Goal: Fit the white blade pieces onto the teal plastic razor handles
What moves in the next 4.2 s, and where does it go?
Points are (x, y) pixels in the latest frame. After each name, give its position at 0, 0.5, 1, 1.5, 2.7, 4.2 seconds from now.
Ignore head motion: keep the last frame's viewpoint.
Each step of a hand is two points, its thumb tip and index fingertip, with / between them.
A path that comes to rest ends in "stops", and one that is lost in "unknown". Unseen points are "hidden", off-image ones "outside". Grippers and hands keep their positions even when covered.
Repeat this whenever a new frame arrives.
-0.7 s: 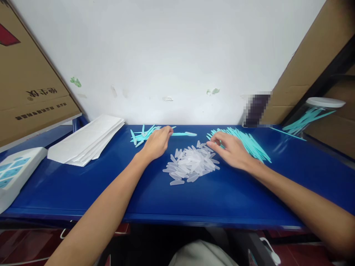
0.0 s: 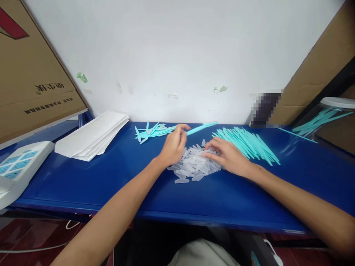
teal plastic razor: (200, 129) (214, 139) (238, 120) hidden hidden hidden
teal plastic razor: hidden hidden hidden (193, 131) (214, 140) hidden
left hand: (181, 131)/(185, 130) (201, 141)/(202, 136) (162, 134)/(161, 134) (183, 134)/(183, 133) (206, 147)/(208, 145) (195, 148)/(193, 146)
right hand: (203, 155)/(206, 153) (214, 139)/(209, 147) (238, 127)/(246, 137) (225, 134)/(225, 138) (212, 145)/(207, 148) (215, 148)/(210, 148)

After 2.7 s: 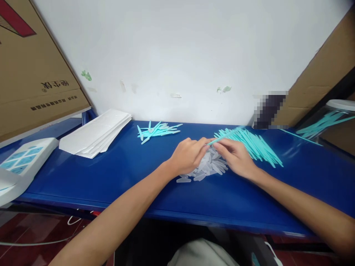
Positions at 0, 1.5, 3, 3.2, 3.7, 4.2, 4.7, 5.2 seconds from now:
teal plastic razor: hidden hidden (143, 118) (188, 120) (214, 137) hidden hidden hidden
left hand: (208, 147)/(210, 145) (196, 148)/(195, 146) (142, 124)/(143, 118) (176, 132)/(181, 126) (185, 140)/(189, 136) (171, 131)/(173, 132) (152, 130)/(152, 129) (148, 124)/(148, 122)
right hand: (214, 145)/(209, 148) (217, 148)/(212, 148) (224, 144)/(237, 149) (222, 141)/(221, 132) (225, 141)/(223, 143) (234, 137)/(240, 142) (225, 181)/(238, 178) (218, 150)/(223, 156)

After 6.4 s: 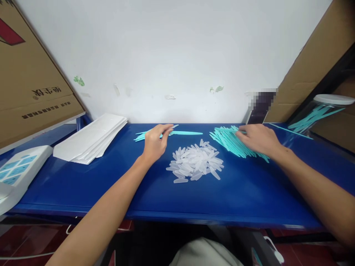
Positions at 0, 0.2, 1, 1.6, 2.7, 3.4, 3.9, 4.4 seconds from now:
teal plastic razor: (185, 133) (190, 137) (199, 147) (240, 137) hidden hidden hidden hidden
left hand: (171, 129)/(173, 127) (177, 133)/(181, 131) (189, 142)/(193, 140) (186, 147)/(190, 142) (157, 138)/(156, 137) (207, 146)/(207, 144) (198, 149)/(190, 150) (191, 150)/(189, 150)
right hand: (238, 132)/(240, 137) (237, 137)/(247, 145) (215, 151)/(213, 153) (238, 139)/(243, 142) (223, 138)/(230, 146) (216, 140)/(206, 139) (207, 153)/(216, 159) (235, 134)/(235, 136)

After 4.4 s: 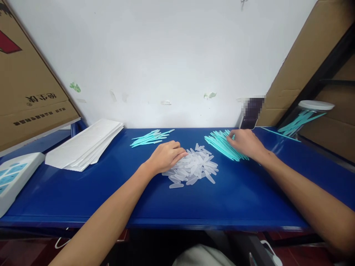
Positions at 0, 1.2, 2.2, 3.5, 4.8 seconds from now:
small bunch of teal razors: hidden (151, 139) (189, 150) (229, 141) hidden
left hand: (187, 154)/(185, 155) (151, 140)/(151, 142) (180, 137)/(178, 148) (164, 137)/(161, 145) (161, 143)/(158, 147)
right hand: (228, 138)/(229, 140) (209, 150)/(217, 153) (201, 152)/(195, 153) (225, 140)/(229, 143) (206, 151)/(208, 154)

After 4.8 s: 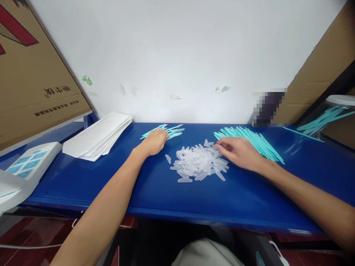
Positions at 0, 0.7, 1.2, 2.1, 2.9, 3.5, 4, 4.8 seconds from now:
bunch of teal razors: (166, 134) (215, 124) (222, 124) (206, 144) (203, 144) (201, 147) (220, 125) (246, 133)
left hand: (169, 137)/(166, 142) (218, 134)/(217, 142) (214, 140)/(222, 129) (193, 131)/(197, 132) (196, 131)/(198, 131) (198, 132)/(184, 148) (186, 124)/(183, 144) (200, 151)/(197, 150)
right hand: (216, 147)/(218, 150) (216, 144)/(216, 155) (219, 140)/(210, 137) (214, 150)/(208, 153) (212, 148)/(202, 145) (210, 151)/(211, 157) (225, 129)/(220, 138) (245, 135)/(251, 140)

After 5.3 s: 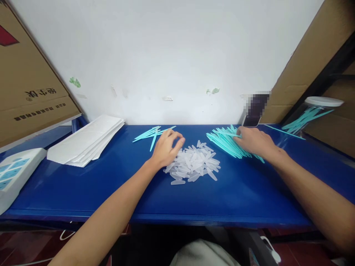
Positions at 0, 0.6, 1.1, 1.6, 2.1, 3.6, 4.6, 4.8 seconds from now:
bunch of teal razors: (152, 134) (155, 134) (157, 135) (175, 113) (245, 122) (244, 120) hidden hidden
left hand: (182, 139)/(182, 140) (158, 138)/(155, 134) (155, 138)/(156, 136) (172, 121)/(177, 124) (207, 134)/(204, 141) (188, 149)/(171, 155) (162, 138)/(158, 140) (161, 136)/(158, 137)
right hand: (234, 137)/(237, 136) (232, 132)/(242, 132) (237, 130)/(243, 134) (200, 153)/(205, 147) (230, 127)/(219, 135) (241, 121)/(241, 130) (216, 136)/(218, 144) (212, 139)/(218, 143)

